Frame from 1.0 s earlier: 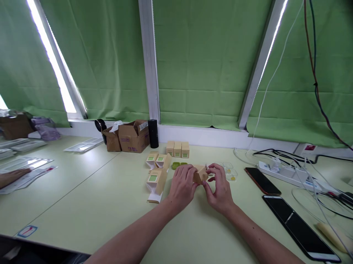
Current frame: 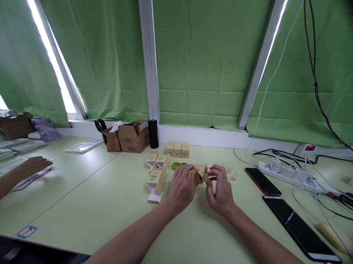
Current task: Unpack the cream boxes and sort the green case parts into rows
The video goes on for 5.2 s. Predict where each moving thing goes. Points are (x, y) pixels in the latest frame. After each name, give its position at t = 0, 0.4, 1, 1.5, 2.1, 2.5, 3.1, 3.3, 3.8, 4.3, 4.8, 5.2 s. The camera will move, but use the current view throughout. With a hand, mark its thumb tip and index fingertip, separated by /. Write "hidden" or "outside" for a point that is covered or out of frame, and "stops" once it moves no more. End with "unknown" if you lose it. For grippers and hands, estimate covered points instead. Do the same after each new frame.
cream cardboard box with green label: (200, 174) (199, 174) (199, 174) (196, 173) (197, 176) (197, 177) (196, 173) (194, 171) (190, 164) stops
green case top: hidden hidden (198, 175) (198, 174) hidden hidden (208, 174) (211, 172) (209, 175) (204, 180) (203, 182) (204, 184)
clear plastic case cup: hidden hidden hidden hidden hidden hidden (202, 174) (206, 172) (206, 181) (203, 185) (202, 188) (203, 190)
left hand: (195, 181)/(199, 172) (194, 181)/(198, 171) (194, 182)/(200, 167) (194, 181)/(196, 164) (195, 183)/(200, 167) (195, 182)/(205, 170) (192, 178)/(199, 164) (190, 175)/(195, 161) (189, 168)/(183, 155) (184, 162)/(181, 159) (182, 163)/(185, 163) (184, 164)/(186, 163)
right hand: (209, 182)/(208, 174) (214, 175)/(214, 166) (218, 178)/(208, 170) (211, 179)/(206, 175) (207, 179)/(204, 177) (204, 178)/(205, 181) (211, 170)/(212, 174) (215, 167)/(216, 171) (212, 169)/(213, 173) (206, 173)/(207, 178) (204, 177)/(204, 179) (206, 176)/(204, 173)

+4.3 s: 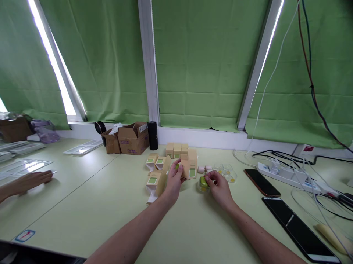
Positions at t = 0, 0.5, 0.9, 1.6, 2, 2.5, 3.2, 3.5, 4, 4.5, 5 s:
cream cardboard box with green label: (189, 166) (188, 167) (189, 168) (195, 173) (200, 172) (203, 168) stops
left hand: (183, 164)/(181, 161) (181, 164)/(184, 164) (183, 165)/(185, 164) (189, 168)/(190, 167) (190, 169)/(192, 168) (199, 183)/(197, 167) (200, 181)/(197, 167) (199, 181)/(196, 167) (195, 187)/(196, 168) (200, 183)/(197, 168) (196, 178)/(199, 167)
right hand: (205, 175)/(206, 179) (203, 179)/(203, 181) (205, 177)/(204, 174) (200, 180)/(201, 172) (204, 176)/(204, 172) (208, 172)/(206, 170) (206, 173)/(206, 171) (205, 174)/(206, 172) (206, 173)/(206, 171) (207, 173)/(205, 170) (210, 170)/(207, 172)

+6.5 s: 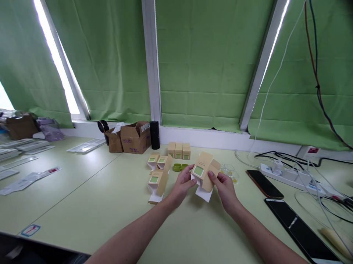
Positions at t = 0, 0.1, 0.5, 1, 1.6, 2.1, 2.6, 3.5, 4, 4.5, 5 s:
cream cardboard box with green label: (205, 175) (205, 174) (205, 174) (205, 175) (202, 166) (207, 181) (179, 146) (141, 184) (143, 184) (147, 182) (146, 175)
left hand: (200, 180)/(199, 167) (200, 181)/(199, 167) (197, 183)/(198, 168) (201, 177)/(200, 171) (197, 174)/(194, 172) (195, 180)/(196, 179) (176, 154)/(171, 154) (136, 184)/(130, 186) (141, 184)/(133, 188) (155, 184)/(156, 169) (160, 188)/(164, 178)
right hand: (209, 171)/(205, 171) (210, 171)/(205, 172) (209, 172)/(206, 172) (209, 172)/(205, 173) (214, 172)/(210, 171) (212, 176)/(212, 172) (211, 173)/(210, 173) stops

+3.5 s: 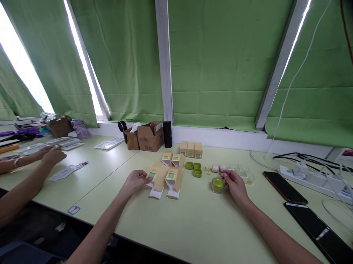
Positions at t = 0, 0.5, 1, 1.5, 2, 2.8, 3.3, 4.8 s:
cream cardboard box with green label: (157, 178) (159, 178) (163, 176) (162, 170) (161, 176) stops
green case top: (218, 183) (218, 183) (218, 183) (218, 183) (218, 183) (214, 177) (214, 174) (211, 175)
clear plastic case cup: (217, 189) (217, 189) (217, 189) (217, 189) (217, 189) (214, 185) (217, 176) (215, 176)
left hand: (153, 178)/(147, 180) (157, 178)/(150, 182) (170, 179)/(170, 165) (174, 183)/(178, 174) (194, 181)/(198, 168) (211, 183)/(212, 175) (208, 171)/(210, 171) (207, 173)/(207, 176)
right hand: (222, 172)/(221, 172) (222, 173)/(220, 173) (222, 173)/(220, 172) (222, 173)/(220, 173) (222, 172)/(220, 173) (216, 178)/(214, 172) (222, 174)/(218, 169) (214, 183)/(216, 168)

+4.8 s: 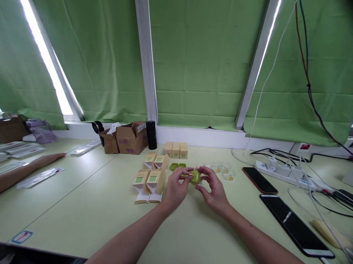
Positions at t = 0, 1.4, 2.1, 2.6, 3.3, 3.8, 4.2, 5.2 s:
green case top: (195, 177) (190, 172) (186, 172) (186, 172) (188, 174) (191, 181) (198, 174) (194, 176)
clear plastic case cup: (199, 177) (200, 177) (224, 172) (222, 175) hidden hidden (222, 176) (222, 176)
white case insert: hidden (195, 171) (192, 173) (192, 173) (192, 174) (196, 181) (203, 175) (199, 178)
left hand: (191, 175)/(191, 177) (186, 169)/(185, 171) (184, 166)/(182, 170) (185, 165)/(182, 170) (188, 170)/(184, 175) (192, 173)/(188, 179) (188, 168)/(187, 178) (196, 177)/(194, 171)
right hand: (197, 184)/(199, 169) (200, 183)/(202, 167) (224, 171)/(220, 172) (225, 175)/(222, 176) (210, 176)/(205, 169) (204, 182)/(194, 177) (201, 177)/(200, 171) (200, 182)/(200, 174)

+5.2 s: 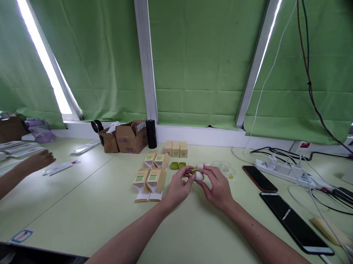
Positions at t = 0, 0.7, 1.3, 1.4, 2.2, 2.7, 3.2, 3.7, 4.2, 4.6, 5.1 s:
green case top: (194, 175) (194, 177) (193, 176) (193, 176) (195, 174) (190, 169) stops
white case insert: (199, 177) (199, 178) (198, 178) (198, 178) (201, 175) (208, 168) (210, 170) (206, 168) (200, 171) stops
left hand: (196, 176)/(195, 169) (198, 179)/(198, 173) (195, 179)/(198, 173) (196, 178)/(197, 173) (197, 180)/(195, 170) (191, 170)/(187, 164) stops
right hand: (200, 180)/(200, 172) (199, 182)/(196, 170) (201, 180)/(195, 171) (200, 180)/(195, 172) (200, 177)/(198, 171) (213, 166)/(207, 165) (207, 171)/(207, 164) (206, 171)/(206, 165) (206, 175)/(199, 169) (206, 174)/(198, 167) (208, 169)/(200, 165)

